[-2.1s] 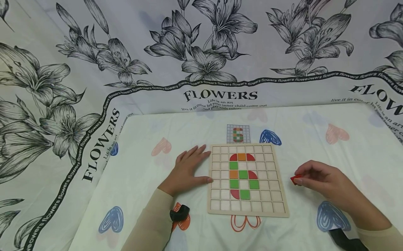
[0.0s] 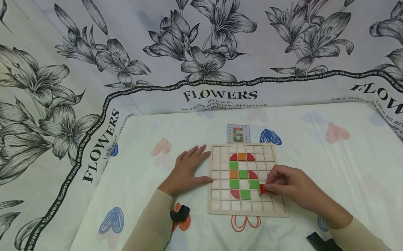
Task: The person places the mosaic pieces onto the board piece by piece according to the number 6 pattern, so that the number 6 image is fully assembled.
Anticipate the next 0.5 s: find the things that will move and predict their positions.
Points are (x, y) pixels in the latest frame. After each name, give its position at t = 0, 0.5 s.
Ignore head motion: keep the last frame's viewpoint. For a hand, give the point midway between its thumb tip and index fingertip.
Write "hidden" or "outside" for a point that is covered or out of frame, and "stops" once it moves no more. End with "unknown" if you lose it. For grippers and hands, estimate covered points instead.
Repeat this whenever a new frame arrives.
right hand: (264, 187) (256, 191)

